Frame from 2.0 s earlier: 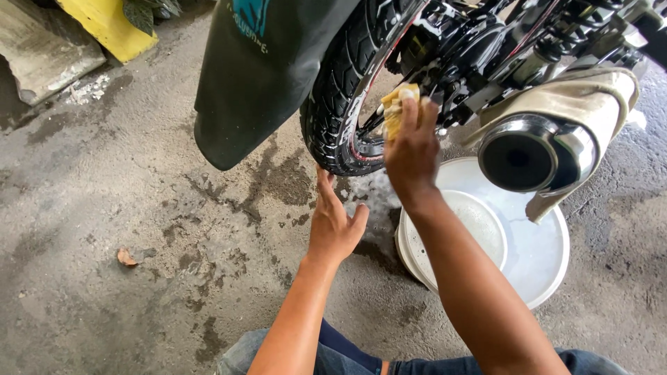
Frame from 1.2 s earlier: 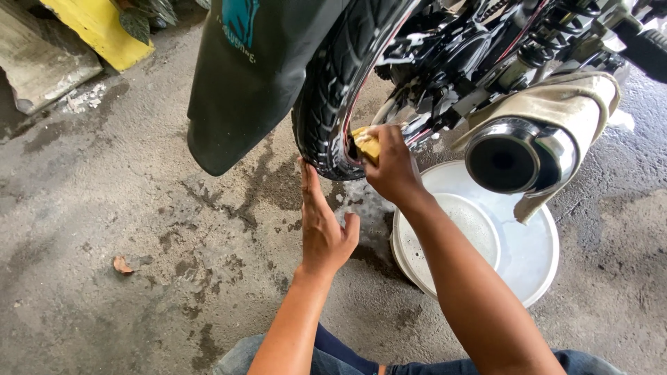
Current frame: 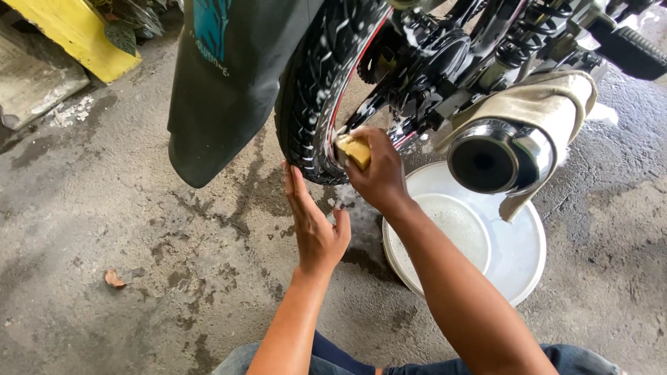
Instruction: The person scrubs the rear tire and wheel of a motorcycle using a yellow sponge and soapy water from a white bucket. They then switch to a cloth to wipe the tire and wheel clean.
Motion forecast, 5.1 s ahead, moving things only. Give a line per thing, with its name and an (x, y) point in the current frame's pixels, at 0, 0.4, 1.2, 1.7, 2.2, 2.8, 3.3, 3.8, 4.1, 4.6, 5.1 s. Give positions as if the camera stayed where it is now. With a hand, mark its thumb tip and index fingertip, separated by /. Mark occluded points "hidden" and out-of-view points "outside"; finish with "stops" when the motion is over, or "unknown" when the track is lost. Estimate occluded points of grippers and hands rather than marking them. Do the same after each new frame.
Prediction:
yellow sponge: (353, 151) (380, 112) (354, 134) (368, 136) (378, 120) (389, 113) (389, 117) (388, 115) (395, 124) (397, 112) (396, 112)
motorcycle rear wheel: (360, 79) (364, 77) (361, 81) (361, 84) (360, 88) (364, 87) (363, 84) (372, 73) (380, 69) (379, 67) (372, 71)
left hand: (337, 206)/(297, 162) (341, 209)/(309, 171) (345, 215)/(306, 177) (341, 219)/(303, 171) (343, 220)/(311, 177) (343, 220)/(309, 170) (348, 205)/(312, 153) (380, 209)/(367, 164) (401, 143)/(378, 94) (419, 160)/(382, 119) (408, 145)/(371, 128)
right hand: (348, 159)/(354, 140) (383, 129)/(388, 107) (354, 150)/(361, 129) (367, 139)/(369, 130) (380, 134)/(384, 118) (388, 125)/(394, 112) (390, 122)/(397, 114) (389, 117)/(398, 116) (391, 113)/(403, 116) (397, 109)/(407, 114) (400, 111)/(404, 113)

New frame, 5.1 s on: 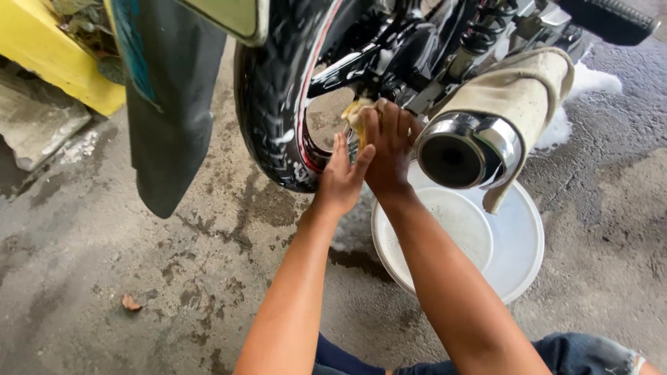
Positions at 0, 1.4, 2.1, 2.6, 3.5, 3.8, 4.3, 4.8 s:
yellow sponge: (357, 117) (360, 122) (361, 126) (363, 127) (367, 128) (362, 125) (362, 131) (365, 130)
motorcycle rear wheel: (331, 77) (339, 70) (350, 64) (357, 55) (368, 53) stops
left hand: (374, 148)/(344, 133) (384, 135)/(335, 104) (394, 147)/(340, 121) (400, 137)/(361, 85) (398, 150)/(352, 133) (407, 154)/(388, 162) (393, 149)/(354, 141) (395, 149)/(377, 118)
right hand: (360, 115)/(366, 116) (349, 117)/(365, 122) (353, 123)/(370, 123) (362, 126)/(374, 137) (363, 123)/(371, 124) stops

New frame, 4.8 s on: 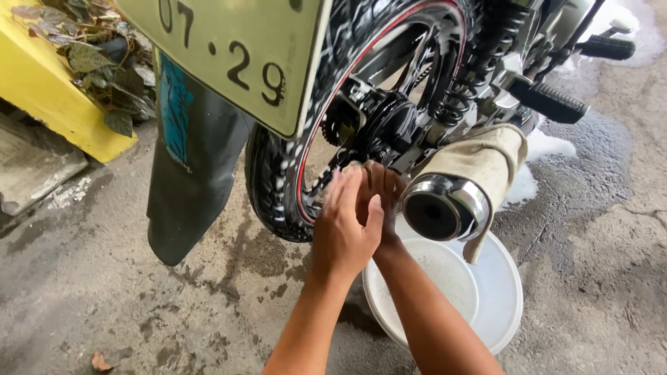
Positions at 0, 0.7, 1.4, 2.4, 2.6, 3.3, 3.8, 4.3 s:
yellow sponge: (351, 180) (358, 178) (360, 165) (356, 173) (358, 171) (357, 175) (353, 178) (334, 197)
left hand: (378, 198)/(361, 170) (383, 205)/(365, 200) (354, 199)/(334, 149) (357, 211)/(347, 179) (358, 212)/(342, 177) (360, 217)/(344, 183) (360, 248)/(343, 218) (338, 262)/(320, 218)
right hand: (348, 172)/(356, 175) (345, 178)/(358, 175) (348, 177)/(359, 176) (348, 175)/(356, 177) (344, 174)/(357, 175) (345, 175)/(359, 175) (356, 180)/(356, 170) (345, 196)/(340, 193)

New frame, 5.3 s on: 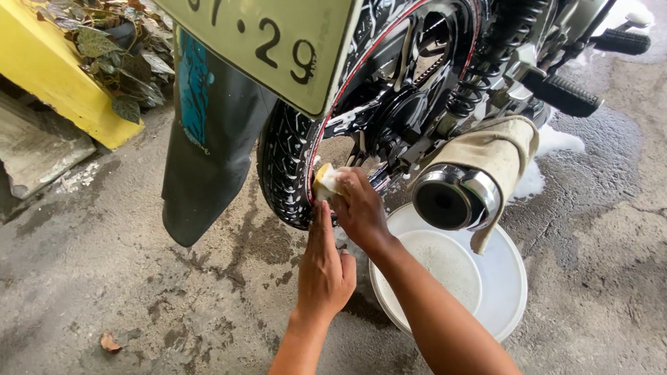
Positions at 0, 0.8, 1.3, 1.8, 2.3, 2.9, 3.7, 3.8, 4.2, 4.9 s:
yellow sponge: (327, 181) (378, 215) (411, 256) stops
beige cloth: (491, 151) (491, 151) (491, 151) (505, 162) (469, 130) (351, 188) (320, 203) (323, 205) stops
left hand: (341, 249)/(325, 207) (381, 261)/(369, 215) (415, 278)/(409, 235) (437, 218)/(422, 163) (456, 178)/(413, 102) (337, 217)/(339, 209) (332, 225)/(333, 223) (329, 226)/(329, 228) (312, 238)/(310, 236) (309, 235)/(300, 234)
right hand: (334, 188)/(339, 181) (385, 220)/(389, 204) (431, 238)/(442, 216) (540, 200)/(524, 189) (479, 135)/(468, 107) (362, 161)/(353, 148) (300, 246)/(306, 225) (309, 247)/(311, 234) (325, 215)/(321, 208) (319, 213)/(324, 203)

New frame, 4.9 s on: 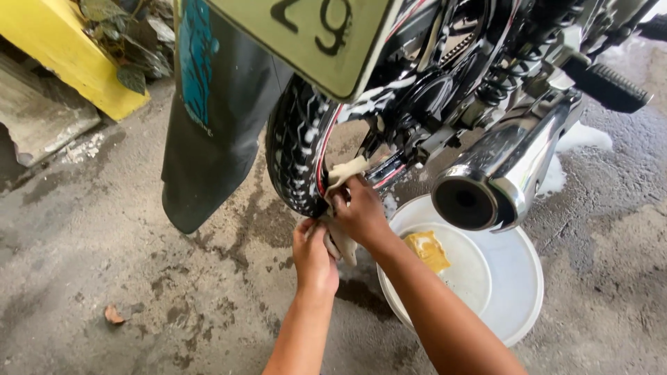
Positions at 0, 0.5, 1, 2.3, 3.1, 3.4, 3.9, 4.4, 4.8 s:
beige cloth: (340, 194) (334, 190) (339, 183) (347, 184) (351, 182) (342, 177) (348, 181) (360, 180) (345, 180)
left hand: (322, 221)/(312, 219) (317, 220)/(318, 215) (282, 218)/(312, 208) (274, 216)/(324, 203) (281, 216)/(327, 202) (253, 214)/(309, 200) (274, 218)/(322, 205) (279, 206)/(330, 193) (259, 218)/(306, 216)
right hand: (334, 199)/(339, 188) (334, 200)/(339, 190) (334, 203)/(335, 191) (340, 206)/(343, 203) (341, 209)/(346, 201) (342, 195)/(343, 189) (344, 204)/(346, 203) (343, 211)/(346, 202) (346, 194)/(337, 187)

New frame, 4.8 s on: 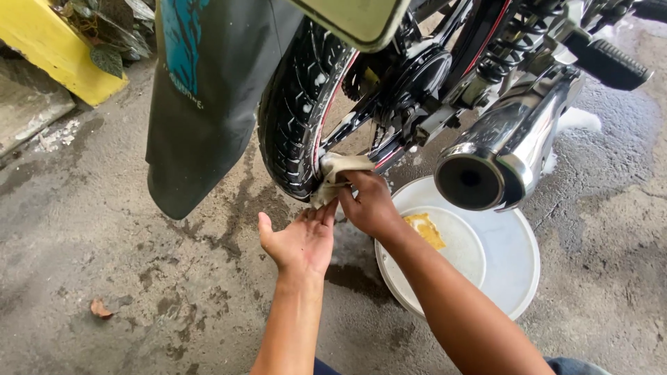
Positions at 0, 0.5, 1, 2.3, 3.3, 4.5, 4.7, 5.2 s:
beige cloth: (339, 171) (342, 175) (346, 173) (341, 169) (338, 196) (361, 173) (359, 182) (358, 207)
left hand: (250, 210)/(299, 208) (270, 206)/(317, 200) (265, 196)/(316, 187) (270, 205)/(307, 198) (304, 202)/(322, 195) (328, 199)/(327, 180) (328, 207)/(318, 174) (311, 204)/(315, 175)
right hand: (341, 185)/(331, 178) (337, 201)/(339, 200) (338, 207)/(340, 195) (340, 197)/(339, 178) (338, 195)/(341, 177) (376, 190)/(389, 153) (393, 184)/(388, 155) (400, 167)/(391, 160)

